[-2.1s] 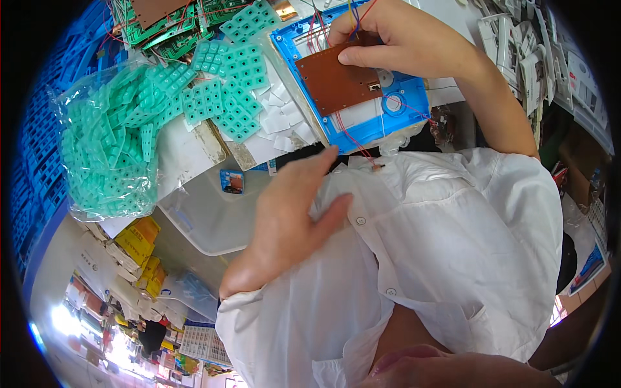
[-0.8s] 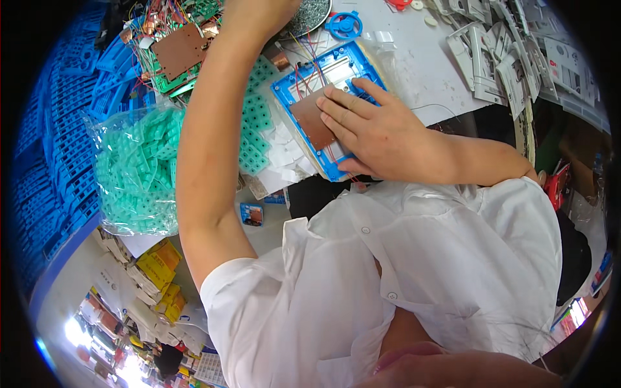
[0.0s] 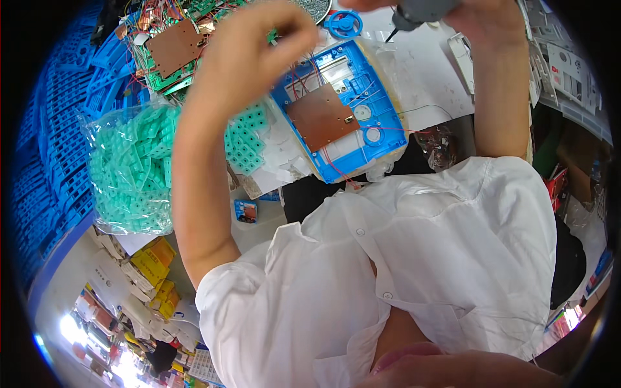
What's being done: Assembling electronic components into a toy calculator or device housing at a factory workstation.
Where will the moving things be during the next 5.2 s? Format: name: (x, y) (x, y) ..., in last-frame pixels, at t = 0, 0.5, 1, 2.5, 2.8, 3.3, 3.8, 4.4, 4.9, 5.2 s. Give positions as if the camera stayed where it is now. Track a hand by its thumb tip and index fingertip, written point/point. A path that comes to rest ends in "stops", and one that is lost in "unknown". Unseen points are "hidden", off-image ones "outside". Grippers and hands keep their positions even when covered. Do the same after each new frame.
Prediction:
gray electric screwdriver: (425, 12) (503, 129) (463, 121) (484, 105) (465, 51) (445, 50) (442, 77) (388, 54) (361, 48) (385, 40)
blue plastic device housing: (338, 111) (338, 111) (338, 111) (338, 111) (338, 111) (338, 111) (338, 111) (338, 111) (338, 134) (335, 112)
left hand: (305, 42)/(296, 44) (335, 154)/(330, 149) (319, 147)/(312, 144) (344, 126)/(339, 119) outside outside (318, 133)/(315, 130) (328, 157)/(308, 141) (325, 150)/(312, 135) (334, 179)/(334, 161)
right hand: outside (495, 231)/(442, 145) (445, 199)/(373, 131) (466, 165)/(391, 110) (431, 104)/(361, 62) (356, 106)/(336, 78) (429, 163)/(332, 96) (295, 140)/(277, 102) (265, 142)/(256, 115) unknown

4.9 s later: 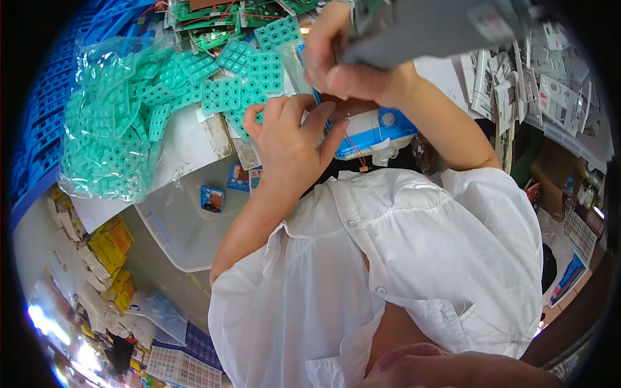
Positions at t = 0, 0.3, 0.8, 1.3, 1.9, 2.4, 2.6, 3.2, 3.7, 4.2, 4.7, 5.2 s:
gray electric screwdriver: (432, 29) (448, 31) hidden hidden hidden hidden hidden hidden hidden hidden hidden hidden
blue plastic device housing: (357, 109) (364, 86) (362, 87) stops
small copper foil tab: (364, 169) (364, 169) (359, 150) (354, 132) (355, 132) (353, 133) (352, 133) (350, 135) (352, 137) (363, 134) (368, 131) (368, 125)
left hand: (338, 123)/(330, 105) (342, 154)/(349, 134) (344, 168)/(332, 148) (345, 151)/(335, 150) (354, 141)/(354, 143) (351, 148)/(352, 143) (351, 147)/(352, 142) (346, 151)/(348, 143) (349, 148)/(348, 144) (353, 141)/(351, 137) (359, 141)/(361, 134) (359, 135)/(365, 130)

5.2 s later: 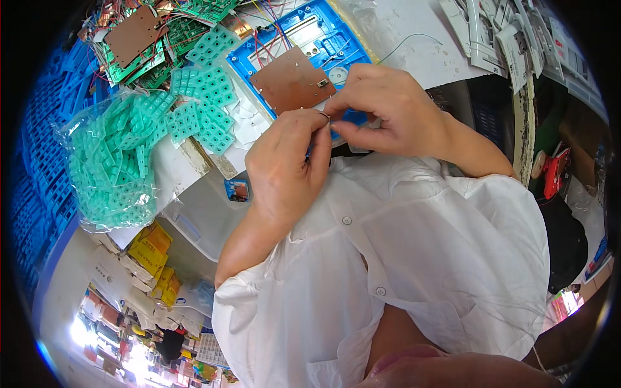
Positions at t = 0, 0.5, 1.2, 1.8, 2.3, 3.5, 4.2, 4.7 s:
small copper foil tab: (327, 116) (326, 107) (326, 127) (315, 117) (312, 118) (309, 120) (303, 119) hidden
left hand: (321, 129)/(322, 124) (313, 123)/(311, 115) (319, 109)/(323, 118) (313, 121)/(310, 120) (310, 127)/(304, 128) (301, 131)/(290, 115) (285, 160)/(284, 173) (284, 122)/(303, 124)
right hand: (341, 125)/(332, 110) (344, 115)/(334, 109) (352, 121)/(337, 119) (351, 139)/(331, 125) (341, 140)/(325, 121) (339, 142)/(317, 120) (341, 143)/(305, 123) (348, 131)/(305, 120)

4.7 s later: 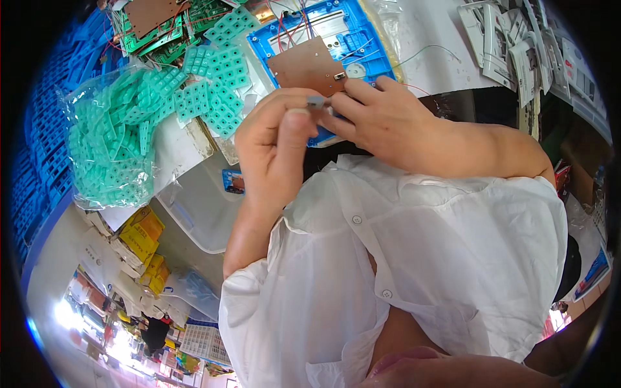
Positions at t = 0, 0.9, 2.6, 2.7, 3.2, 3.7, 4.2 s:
blue plastic device housing: (321, 65) (321, 65) (321, 65) (321, 65) (327, 64) (329, 64) (334, 72)
left hand: (302, 106)/(320, 111) (309, 105)/(317, 112) (361, 136)/(380, 114) (362, 137)/(383, 115) (366, 135)/(383, 116) (370, 132)/(390, 110) (321, 81)/(314, 53)
right hand: (359, 126)/(318, 111) (362, 132)/(333, 100) (398, 115)/(391, 96) (399, 115)/(390, 93) (401, 108)/(399, 86) (408, 79)/(405, 65) (318, 29)/(318, 21)

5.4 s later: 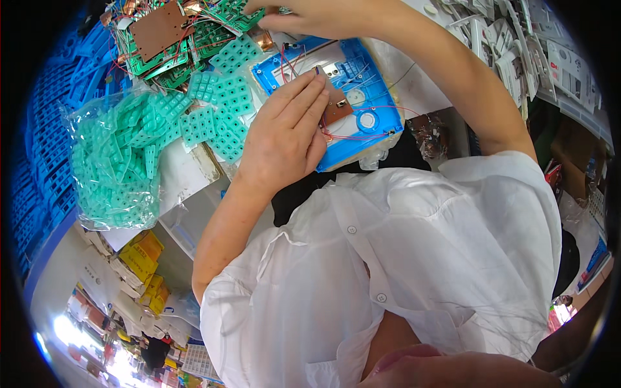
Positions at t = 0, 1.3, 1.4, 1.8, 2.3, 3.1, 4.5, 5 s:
left hand: (314, 125)/(329, 91) (293, 52)/(288, 48) (294, 53)/(289, 47) (293, 51)/(288, 40) (294, 51)/(290, 41) (292, 49)/(290, 42) (298, 66)/(297, 60) (305, 63)/(304, 58)
right hand: (274, 24)/(266, 18) (346, 71)/(341, 66) (342, 76)/(340, 70) (340, 74)/(337, 67) (357, 81)/(333, 67) (358, 90)/(337, 76) (340, 76)/(321, 60) (319, 141)/(304, 128)

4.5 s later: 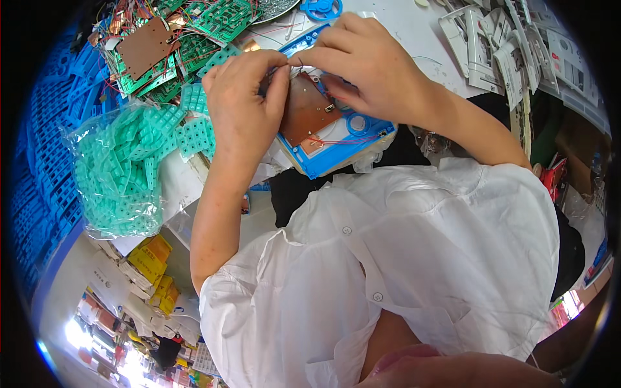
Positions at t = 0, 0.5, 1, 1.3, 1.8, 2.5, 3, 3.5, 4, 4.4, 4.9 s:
left hand: (286, 71)/(284, 65) (293, 67)/(291, 62) (301, 74)/(299, 73) (306, 75)/(305, 70) (314, 105)/(321, 93) (291, 68)/(287, 67) (293, 64)/(291, 59) (293, 64)/(292, 59) (293, 70)/(293, 62) (294, 80)/(300, 70) (297, 77)/(305, 62)
right hand: (329, 79)/(308, 64) (311, 146)/(295, 133) (308, 152)/(293, 139) (340, 159)/(328, 148) (392, 123)/(376, 105) (340, 100)/(319, 77) (339, 94)/(321, 77) (324, 78)/(331, 73) (337, 91)/(326, 81) (343, 91)/(321, 77) (343, 103)/(335, 92)

